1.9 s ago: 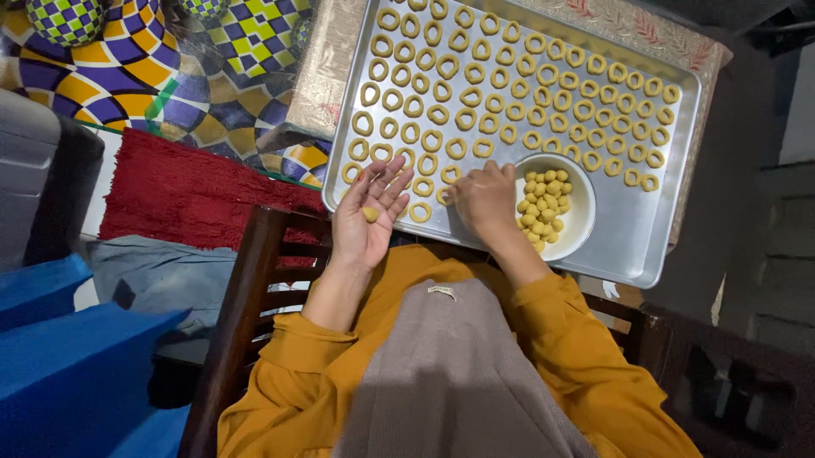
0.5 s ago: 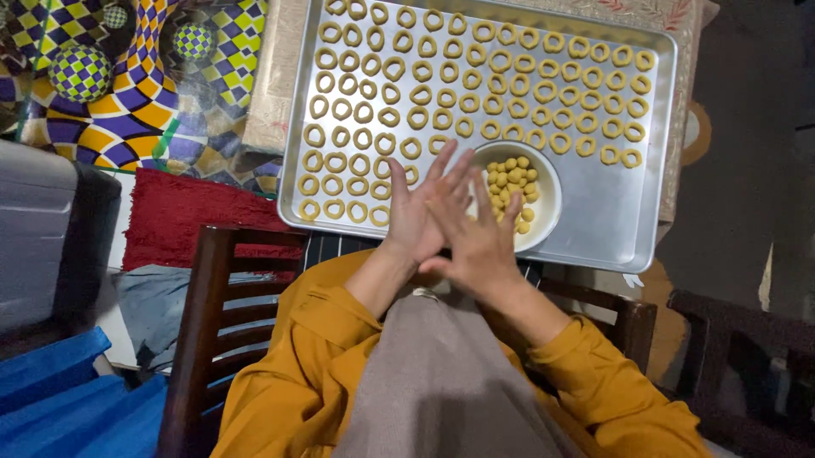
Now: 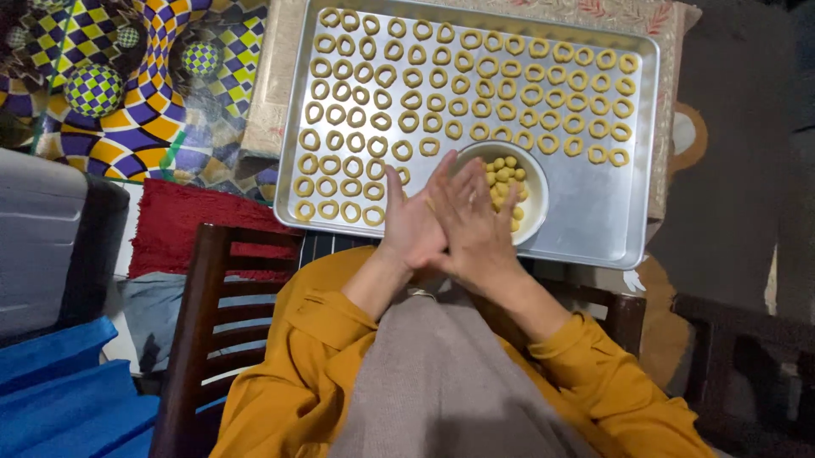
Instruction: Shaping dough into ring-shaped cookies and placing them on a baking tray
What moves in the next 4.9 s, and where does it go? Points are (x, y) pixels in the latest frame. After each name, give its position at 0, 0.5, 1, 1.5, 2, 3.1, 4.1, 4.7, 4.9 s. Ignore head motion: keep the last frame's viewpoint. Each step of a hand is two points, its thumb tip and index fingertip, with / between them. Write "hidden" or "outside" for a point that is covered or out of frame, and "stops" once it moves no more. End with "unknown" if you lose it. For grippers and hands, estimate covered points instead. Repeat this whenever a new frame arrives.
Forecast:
left hand: (378, 168)/(451, 148) (376, 161)/(459, 146) (373, 162)/(447, 147) (377, 166)/(447, 153) (377, 160)/(451, 147) (382, 164)/(455, 154) (418, 172)/(471, 173) (445, 172)/(457, 165) (439, 173)/(446, 164)
right hand: (413, 274)/(426, 192) (418, 257)/(433, 180) (407, 283)/(415, 201) (409, 285)/(413, 197) (404, 300)/(403, 208) (407, 281)/(410, 198) (440, 215)/(444, 205) (437, 222)/(443, 203) (445, 214)/(451, 202)

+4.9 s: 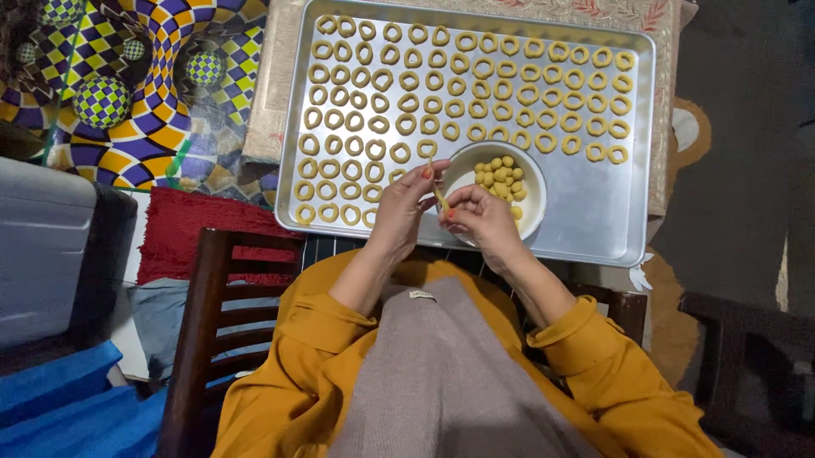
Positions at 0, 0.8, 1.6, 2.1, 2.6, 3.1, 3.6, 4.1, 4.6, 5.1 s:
yellow dough piece: (439, 197) (442, 214) (395, 215) (389, 218) stops
left hand: (435, 172)/(444, 163) (435, 206)/(436, 196) (386, 210)/(392, 194) (378, 218)/(388, 205) (379, 214)/(386, 206) (376, 217)/(386, 207) (362, 199)/(374, 184) (375, 155)/(419, 138) (410, 168)/(437, 133) (375, 158)/(433, 127)
right hand: (443, 213)/(449, 201) (450, 205)/(455, 189) (401, 211)/(402, 207) (397, 217)/(401, 216) (401, 220)/(404, 217) (399, 217)/(404, 218) (453, 219)/(457, 218) (397, 268)/(408, 210) (417, 268)/(435, 180) (405, 284)/(422, 197)

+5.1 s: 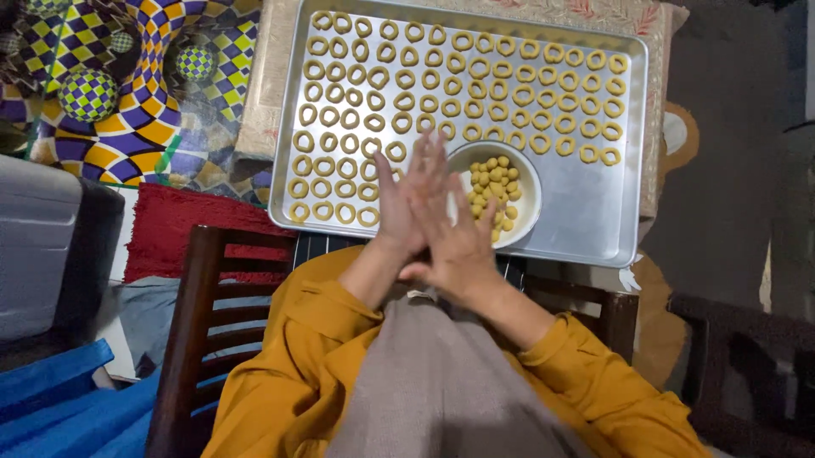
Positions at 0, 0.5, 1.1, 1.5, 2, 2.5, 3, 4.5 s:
left hand: (369, 151)/(427, 121) (373, 160)/(442, 145) (368, 160)/(442, 144) (370, 160)/(440, 145) (380, 152)/(451, 136) (390, 152)/(458, 140) (402, 151)/(478, 141) (407, 156)/(477, 149)
right hand: (398, 279)/(416, 192) (404, 280)/(404, 194) (404, 273)/(413, 194) (404, 290)/(396, 209) (411, 282)/(412, 194) (413, 281)/(412, 195) (437, 243)/(454, 157) (439, 214)/(457, 175)

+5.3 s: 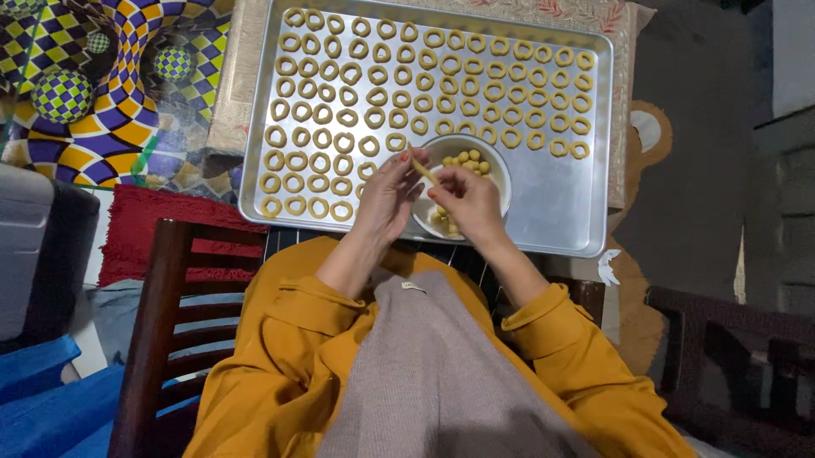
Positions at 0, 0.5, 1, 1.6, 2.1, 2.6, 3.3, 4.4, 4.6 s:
yellow dough piece: (424, 170) (438, 181) (437, 183) (395, 165) (388, 169) (390, 169) stops
left hand: (411, 155)/(417, 151) (432, 179)/(428, 167) (432, 184)/(430, 173) (382, 164)/(381, 149) (368, 168)/(373, 155) (356, 161)/(367, 147) (406, 200)/(406, 189) (396, 173)/(391, 172) (397, 172)/(391, 169)
right hand: (427, 192)/(433, 177) (443, 172)/(447, 157) (442, 175)/(440, 166) (402, 158)/(400, 150) (388, 153)/(392, 153) (393, 155)/(394, 160) (445, 180)/(441, 175) (479, 188)/(476, 183) (462, 208)/(460, 200)

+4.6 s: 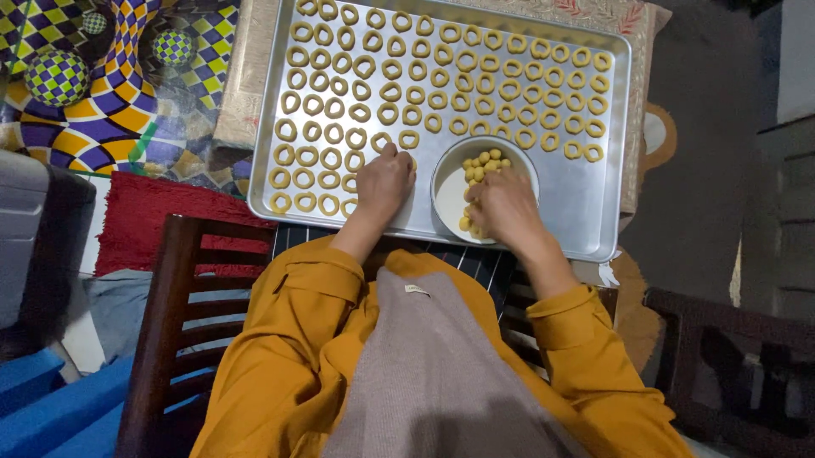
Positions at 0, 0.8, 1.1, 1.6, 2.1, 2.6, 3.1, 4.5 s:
left hand: (410, 171)/(404, 168) (391, 129)/(435, 107) (360, 129)/(411, 95) (368, 134)/(423, 105) (362, 136)/(434, 119) (367, 145)/(451, 137) (364, 141)/(439, 131) (364, 143)/(440, 132)
right hand: (474, 209)/(472, 201) (410, 239)/(429, 171) (388, 270)/(411, 178) (390, 263)/(414, 174) (387, 272)/(395, 189) (408, 232)/(431, 166) (391, 271)/(392, 189) (389, 277)/(391, 190)

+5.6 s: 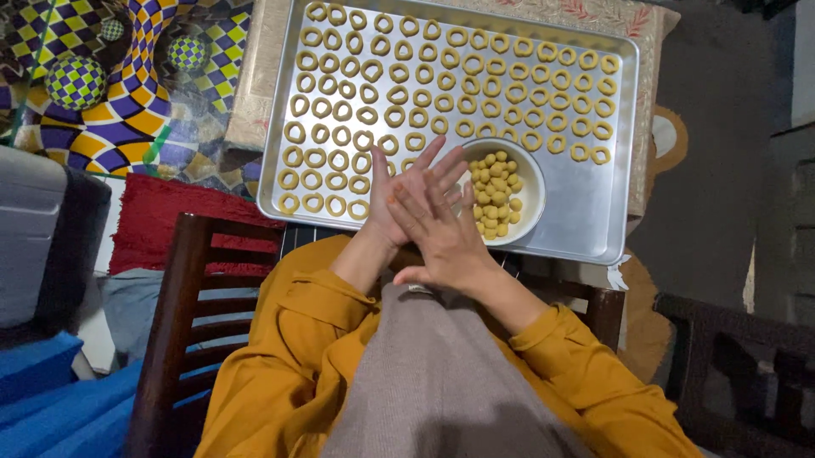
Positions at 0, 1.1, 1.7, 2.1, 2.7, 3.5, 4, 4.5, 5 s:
yellow dough piece: hidden (428, 208) (451, 185) (440, 179) (443, 202) (433, 201) (405, 193) (407, 191) hidden
left hand: (370, 147)/(444, 139) (376, 153)/(452, 149) (451, 170)/(457, 171) (429, 161)/(432, 161) (437, 193)/(438, 184) (428, 194)/(431, 185) (390, 191)/(393, 179) (378, 186)/(388, 180) (394, 186)/(402, 196)
right hand: (394, 286)/(391, 201) (408, 246)/(423, 175) (464, 180)/(465, 163) (451, 194)/(453, 176) (453, 188)/(453, 169) (433, 192)/(435, 185) (406, 182)/(409, 181) stops

